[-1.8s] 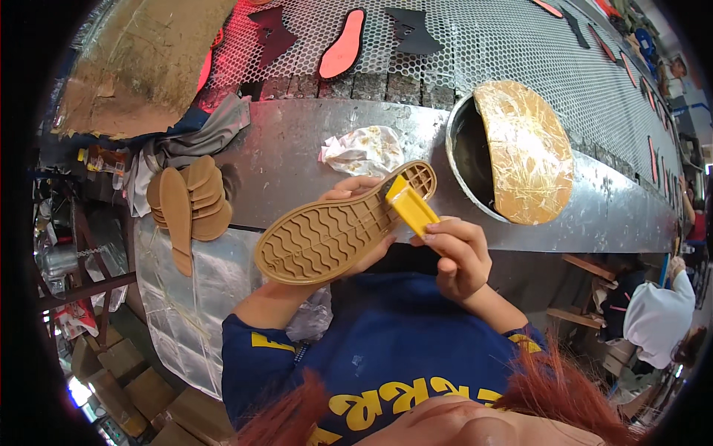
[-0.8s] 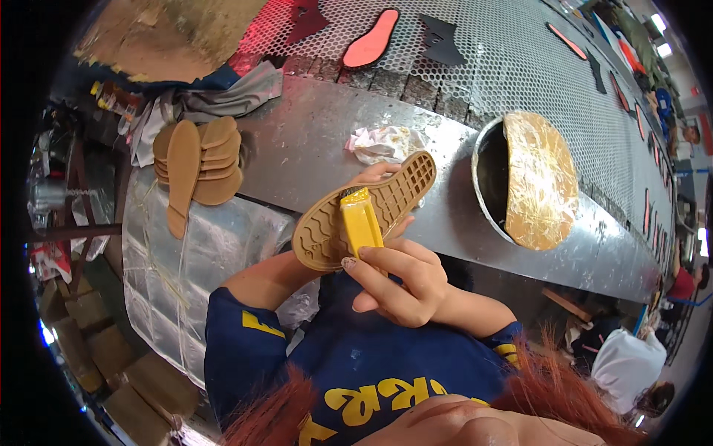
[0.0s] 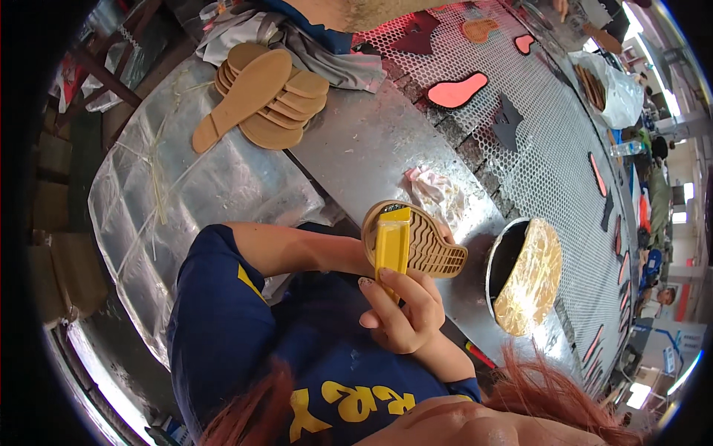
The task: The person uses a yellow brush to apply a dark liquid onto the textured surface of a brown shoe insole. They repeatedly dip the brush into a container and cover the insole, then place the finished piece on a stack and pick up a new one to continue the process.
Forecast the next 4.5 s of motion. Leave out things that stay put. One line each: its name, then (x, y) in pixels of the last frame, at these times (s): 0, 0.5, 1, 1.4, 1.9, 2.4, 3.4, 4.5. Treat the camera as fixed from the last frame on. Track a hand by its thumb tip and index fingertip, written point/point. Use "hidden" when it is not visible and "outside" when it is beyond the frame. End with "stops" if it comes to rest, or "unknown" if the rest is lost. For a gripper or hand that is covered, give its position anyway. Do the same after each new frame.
yellow brush: (391, 248) (388, 246) (475, 261) (519, 264) (505, 281) (454, 247) (470, 254) (397, 285)
brown rubber shoe sole: (417, 242) (420, 244) (415, 238) (421, 223) (428, 223) (431, 242) (425, 243) (418, 237)
left hand: (431, 278)/(448, 247) (429, 284)/(448, 252) (425, 290)/(456, 244) (414, 202)/(440, 215) (415, 181)/(453, 228) (422, 203)/(441, 254) (423, 202)/(442, 255) (420, 196)/(444, 240)
right hand: (350, 319)/(366, 282) (374, 331)/(384, 297) (463, 305)/(475, 301) (519, 283)/(528, 274) (515, 288)/(516, 282) (472, 279)/(481, 273) (475, 281)/(481, 270) (422, 303)/(420, 302)

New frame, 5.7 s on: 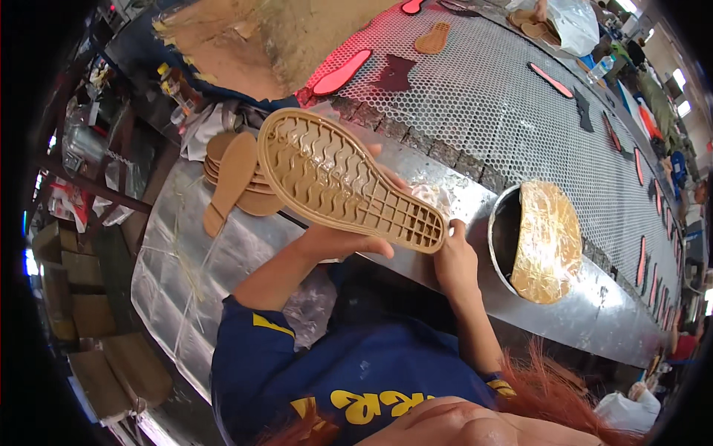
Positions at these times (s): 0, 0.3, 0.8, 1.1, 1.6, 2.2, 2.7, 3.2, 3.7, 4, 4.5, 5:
yellow brush: (445, 256) (457, 249) (460, 262) (467, 266) (459, 274) (462, 261) (464, 251) (483, 259) (504, 268) (516, 262) (529, 262) (533, 265)
brown rubber shoe sole: (345, 185) (336, 208) (382, 236) (406, 241) (432, 255) (415, 258) (408, 225) (455, 72) (474, 98) stops
brown rubber shoe sole: (231, 182) (231, 182) (231, 182) (231, 182) (231, 182) (231, 182) (231, 182) (231, 182) (231, 182) (243, 178) (447, 196) (483, 218)
crumpled white rag: (431, 197) (443, 229) (451, 244) (463, 238) (456, 239) (436, 255) (454, 231) stops
left hand: (394, 256)/(389, 159) (399, 254)/(384, 171) (418, 269)/(417, 209) (428, 254)/(437, 204) (406, 238)/(406, 207) (378, 220)/(407, 188) (423, 223)/(406, 166) (422, 57)/(432, 69) (308, 155)/(298, 147) (238, 217)/(225, 179) (408, 211)/(437, 199) (463, 235)/(484, 217)
right hand: (437, 245)/(441, 222) (445, 245)/(453, 240) (437, 248)/(453, 241) (443, 249)/(460, 233) (439, 254)/(450, 238) (425, 276)/(430, 261) (452, 249)/(462, 233) (478, 250)/(478, 234) (518, 263)/(508, 237) (546, 253)/(543, 224) (539, 251)/(540, 243) (543, 262)/(539, 255)

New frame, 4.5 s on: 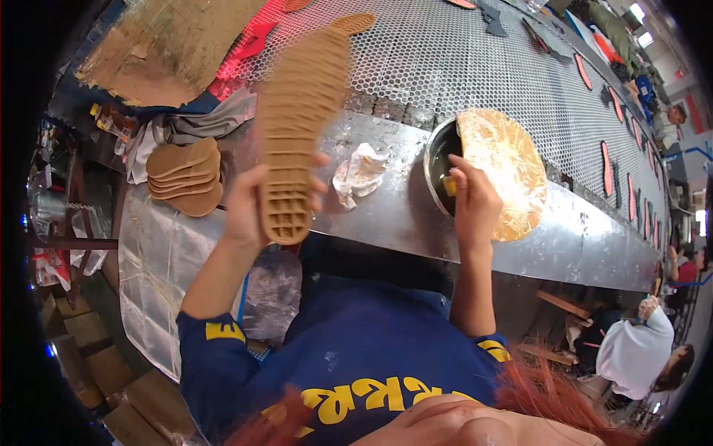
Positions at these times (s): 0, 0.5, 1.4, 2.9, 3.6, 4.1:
yellow brush: (450, 185) (458, 187) (443, 144) (376, 237) (384, 236) (382, 241)
brown rubber shoe sole: (296, 134) (362, 146) (389, 178) (387, 171) (393, 181) (401, 202)
left hand: (257, 161)/(300, 142) (336, 169)/(376, 147) (347, 219)/(393, 176) (339, 185)/(385, 154) (344, 179)/(387, 166) (349, 188)/(401, 185)
right hand: (458, 169)/(459, 159) (469, 181)/(464, 175) (444, 176)/(448, 156) (382, 270)/(388, 249) (416, 246)/(412, 239) (419, 234)/(414, 237)

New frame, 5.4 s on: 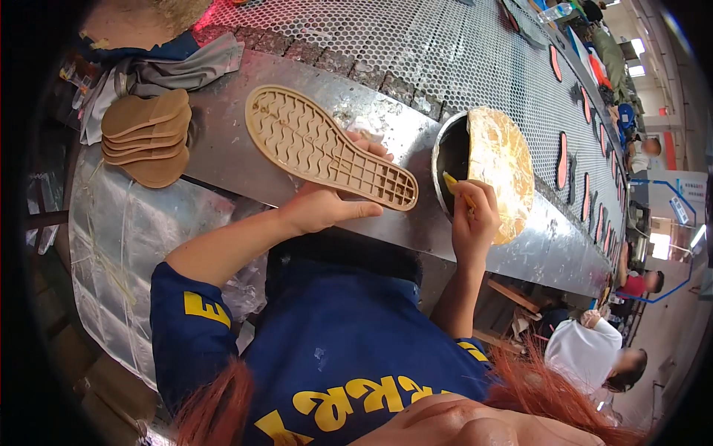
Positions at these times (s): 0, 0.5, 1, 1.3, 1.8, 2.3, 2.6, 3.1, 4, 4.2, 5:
yellow brush: (456, 187) (475, 186) (422, 199) (385, 203) (372, 202) (346, 200) (319, 214) (301, 222) (318, 196) (341, 173) (466, 156)
brown rubber shoe sole: (325, 153) (318, 171) (314, 184) (322, 200) (318, 194) (313, 194) (319, 197) (332, 188) (328, 162) (321, 169) (353, 162)
left hand: (379, 210)/(378, 145) (374, 208)/(378, 154) (371, 207)/(384, 155) (374, 210)/(375, 161) (372, 203)/(370, 158) (374, 193)/(357, 150) (373, 196)/(361, 156) (378, 199)/(382, 161) (386, 221)/(402, 193) (379, 239)/(401, 202) (374, 206)/(393, 186)
right hand: (465, 192)/(463, 186) (501, 206)/(495, 196) (432, 228)/(438, 212) (384, 242)/(400, 219) (367, 239)/(385, 215) (344, 245)/(362, 218) (318, 275)/(335, 238) (299, 287)/(307, 256) (337, 241)/(340, 229) (346, 219)/(361, 205) (467, 180)/(483, 184)

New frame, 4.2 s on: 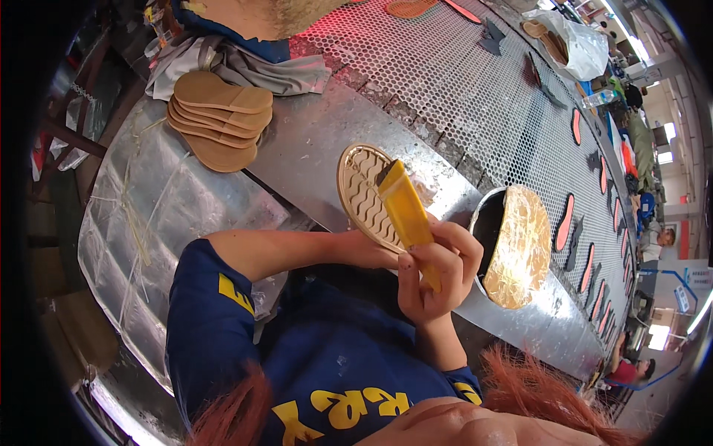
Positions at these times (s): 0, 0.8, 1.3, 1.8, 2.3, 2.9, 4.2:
yellow brush: (408, 214) (502, 223) (487, 252) (461, 242) (489, 240) (396, 286) (522, 289)
brown rubber shoe sole: (381, 206) (412, 209) (442, 219) (441, 239) (445, 247) (434, 247) (569, 136)
left hand: (414, 278)/(439, 251) (414, 249)/(432, 236) (395, 178)/(440, 209) (413, 199)/(436, 233) (415, 207)/(438, 243) (416, 201)/(444, 230) (420, 152)/(421, 131)
right hand: (402, 252)/(417, 244) (498, 243)/(510, 249) (489, 253)/(493, 247) (481, 261)/(490, 254) (494, 257)/(498, 251) (433, 291)/(436, 293) (521, 303)/(530, 299)

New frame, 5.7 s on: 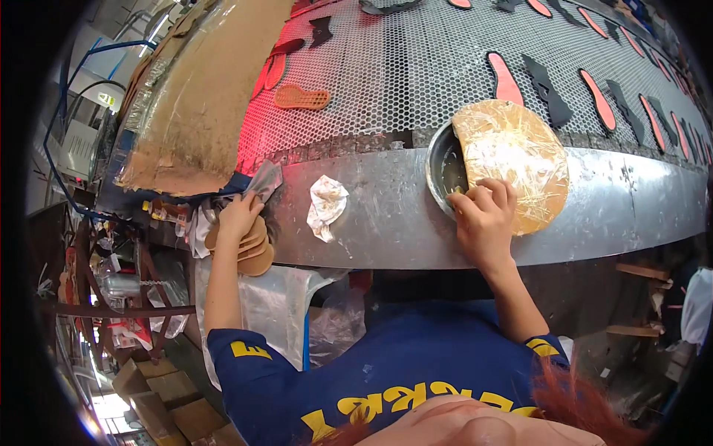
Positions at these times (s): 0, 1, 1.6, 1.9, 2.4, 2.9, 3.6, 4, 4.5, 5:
yellow brush: (457, 194) (456, 201) (487, 194) (487, 172) (429, 182) (420, 189) (413, 203) (434, 188) (423, 184) (412, 209)
brown rubber shoe sole: (245, 231) (339, 219) (360, 205) (386, 218) (401, 232) stops
left hand: (258, 205)/(249, 191) (257, 231)/(269, 222) (360, 274)/(368, 219) (357, 278)/(382, 224) (349, 310)/(395, 241) (362, 327)/(400, 252) (368, 324)/(398, 246) (358, 321)/(395, 244) (356, 324)/(397, 246) (352, 319)/(396, 245)
right hand: (464, 208)/(457, 197) (469, 205)/(466, 198) (512, 192)/(507, 182) (529, 179)/(512, 171) (450, 208)/(453, 193) (435, 219)/(441, 204) (428, 231)/(432, 218) (445, 219)/(452, 205) (437, 215)/(444, 201) (433, 230)/(437, 220)

